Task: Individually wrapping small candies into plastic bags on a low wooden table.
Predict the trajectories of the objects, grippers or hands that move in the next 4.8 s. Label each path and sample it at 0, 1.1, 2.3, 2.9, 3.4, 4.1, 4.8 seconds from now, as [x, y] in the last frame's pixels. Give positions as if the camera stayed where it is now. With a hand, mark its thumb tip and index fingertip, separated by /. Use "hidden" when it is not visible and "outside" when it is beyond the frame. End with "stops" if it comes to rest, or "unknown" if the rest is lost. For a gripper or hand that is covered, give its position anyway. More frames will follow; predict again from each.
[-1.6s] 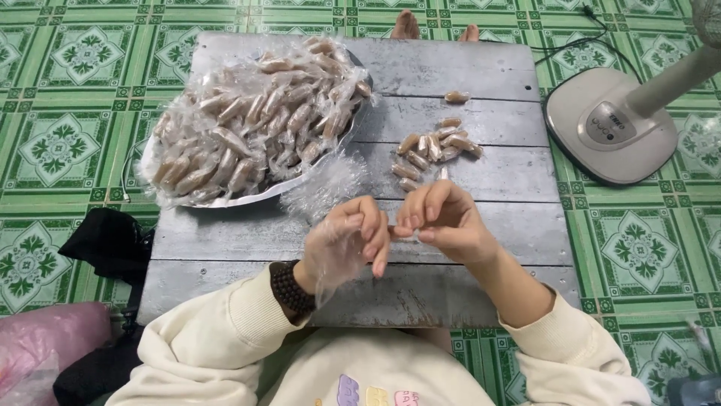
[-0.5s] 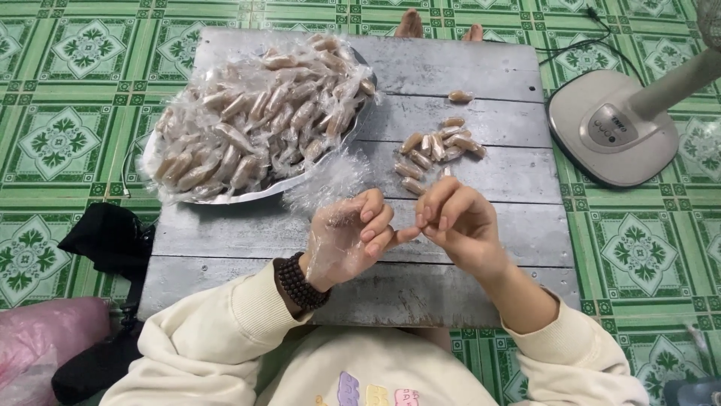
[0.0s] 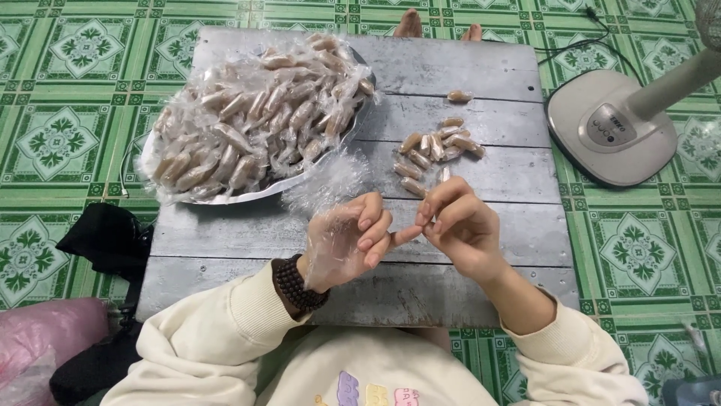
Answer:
clear plastic wrapper sheet: [331, 248] [329, 248] [376, 282] [391, 278] [396, 281] [377, 266] [367, 246]
left hand: [358, 206]/[353, 222] [356, 204]/[350, 223] [384, 247]/[385, 265] [401, 249]/[393, 253] [398, 255]/[397, 260] [375, 233]/[385, 247] [363, 194]/[375, 210]
right hand: [426, 223]/[441, 233] [425, 225]/[438, 240] [411, 211]/[400, 209] [398, 211]/[396, 207] [418, 199]/[407, 199] [418, 204]/[405, 200] [410, 207]/[409, 203]

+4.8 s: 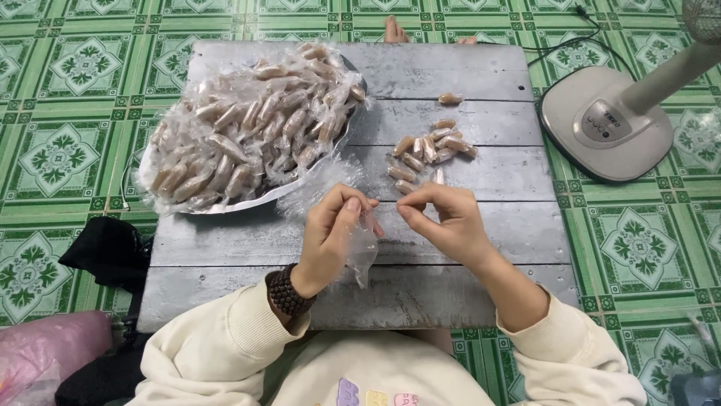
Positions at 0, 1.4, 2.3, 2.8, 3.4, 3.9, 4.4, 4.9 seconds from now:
clear plastic wrapper sheet: [360, 250] [361, 248] [384, 229] [384, 220] [382, 220] [349, 201] [331, 186] [343, 184]
left hand: [354, 199]/[367, 214] [358, 196]/[376, 203] [366, 193]/[370, 178] [344, 180]/[347, 160] [330, 177]/[329, 139] [356, 205]/[362, 183] [325, 171]/[322, 142] [338, 177]/[339, 175]
right hand: [403, 210]/[401, 206] [419, 187]/[418, 219] [388, 216]/[399, 202] [411, 215]/[394, 172] [414, 206]/[401, 172] [424, 175]/[433, 132] [436, 168]/[431, 140] [439, 169]/[423, 145]

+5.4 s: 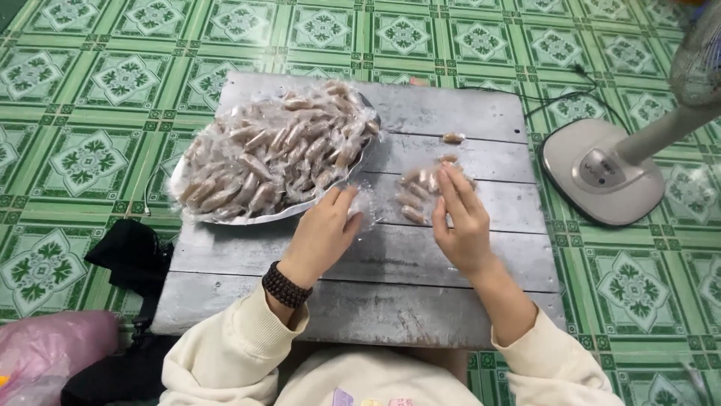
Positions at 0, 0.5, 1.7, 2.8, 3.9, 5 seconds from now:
pile of clear plastic wrappers: [347, 205] [347, 205] [350, 199] [323, 211] [342, 218] [348, 214]
left hand: [359, 214]/[354, 189] [370, 232]/[361, 214] [367, 235]/[362, 212] [313, 183]/[311, 161] [328, 219]/[328, 206] [335, 230]/[328, 217]
right hand: [443, 196]/[436, 167] [436, 200]/[434, 169] [432, 203]/[427, 177] [354, 215]/[349, 163] [365, 230]/[343, 196] [369, 210]/[370, 188]

